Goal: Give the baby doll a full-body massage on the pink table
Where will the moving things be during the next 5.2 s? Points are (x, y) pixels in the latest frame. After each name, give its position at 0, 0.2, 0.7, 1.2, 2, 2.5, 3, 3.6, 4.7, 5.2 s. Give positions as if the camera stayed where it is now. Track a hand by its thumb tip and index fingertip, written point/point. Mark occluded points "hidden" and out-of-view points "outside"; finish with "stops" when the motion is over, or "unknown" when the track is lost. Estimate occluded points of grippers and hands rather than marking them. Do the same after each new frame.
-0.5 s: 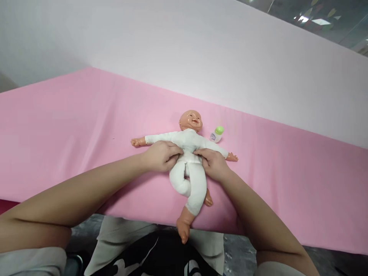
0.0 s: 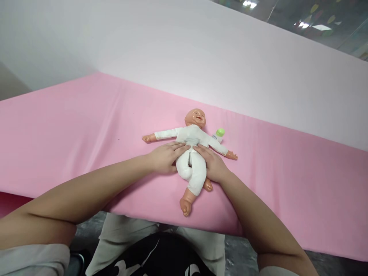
baby doll in white outfit: (192, 150) (192, 150) (190, 148) (187, 155) (189, 156) (188, 157) (187, 157) (185, 156) (185, 158) (189, 157)
left hand: (181, 165)/(190, 148) (183, 161)/(187, 147) (180, 160)/(183, 155) (170, 177)/(179, 174) (196, 117)/(190, 114) (195, 120)/(191, 114) (189, 119)/(189, 113) (191, 120)/(187, 114) (191, 121)/(187, 115) (190, 118)/(190, 115)
right hand: (197, 165)/(193, 148) (198, 165)/(194, 148) (196, 169)/(192, 150) (193, 178)/(185, 160) (200, 117)/(199, 116) (197, 120)/(202, 117) (200, 122)/(202, 117) (194, 120)/(199, 116) (193, 120)/(199, 118) (201, 120)/(201, 118)

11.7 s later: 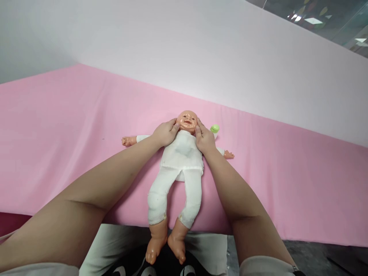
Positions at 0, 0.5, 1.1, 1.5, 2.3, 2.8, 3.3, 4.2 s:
left hand: (179, 123)/(181, 122) (186, 130)/(181, 123) (180, 124)/(178, 120) (185, 129)/(180, 122) (178, 122)/(178, 121) (186, 130)/(179, 123) (177, 121)/(178, 122) (183, 126)/(178, 122)
right hand: (196, 126)/(196, 119) (186, 131)/(198, 119) (194, 127)/(197, 119) (187, 130)/(197, 119) (197, 126)/(196, 120) (185, 131)/(196, 124) (194, 127)/(196, 120) (190, 128)/(196, 122)

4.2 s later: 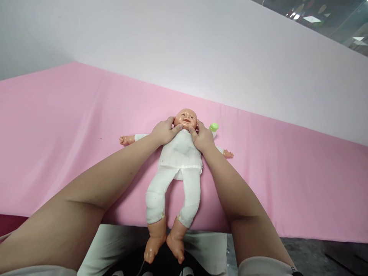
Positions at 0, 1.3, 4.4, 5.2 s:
left hand: (182, 125)/(177, 121) (178, 120)/(178, 121) (206, 133)/(206, 136) (208, 118)/(208, 123)

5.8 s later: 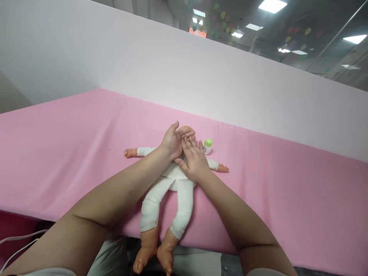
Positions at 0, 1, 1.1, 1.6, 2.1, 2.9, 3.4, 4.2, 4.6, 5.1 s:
left hand: (179, 123)/(191, 130) (173, 118)/(189, 124) (176, 121)/(193, 127) (175, 121)/(191, 128) (183, 127)/(199, 135) (174, 121)/(190, 127) (180, 129)/(187, 135) (174, 151)/(177, 151) (175, 153)/(178, 151) (184, 198)/(199, 187)
right hand: (174, 160)/(180, 139) (163, 174)/(172, 142) (162, 175)/(173, 142) (170, 165)/(179, 140) (163, 173)/(178, 140) (163, 176)/(172, 145) (173, 166)/(175, 149) (167, 207)/(163, 178) (193, 162)/(189, 152) (199, 163)/(191, 152)

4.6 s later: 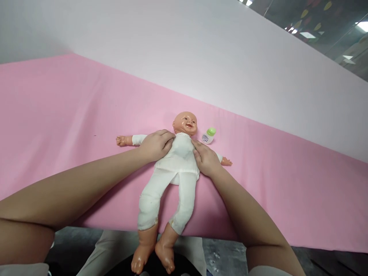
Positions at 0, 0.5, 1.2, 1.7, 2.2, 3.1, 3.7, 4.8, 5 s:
left hand: (175, 142)/(178, 140) (188, 194)/(204, 181) (170, 138)/(174, 138) (170, 139)/(176, 139) (173, 141)/(179, 139) (179, 153)/(189, 145) (173, 140)/(174, 139) (190, 200)/(203, 185) (188, 178)/(198, 165)
right hand: (194, 152)/(190, 140) (200, 153)/(191, 141) (192, 158)/(186, 148) (170, 191)/(165, 164) (196, 150)/(192, 139) (198, 154)/(193, 141) (165, 216)/(155, 187) (199, 153)/(194, 142) (199, 153)/(194, 142)

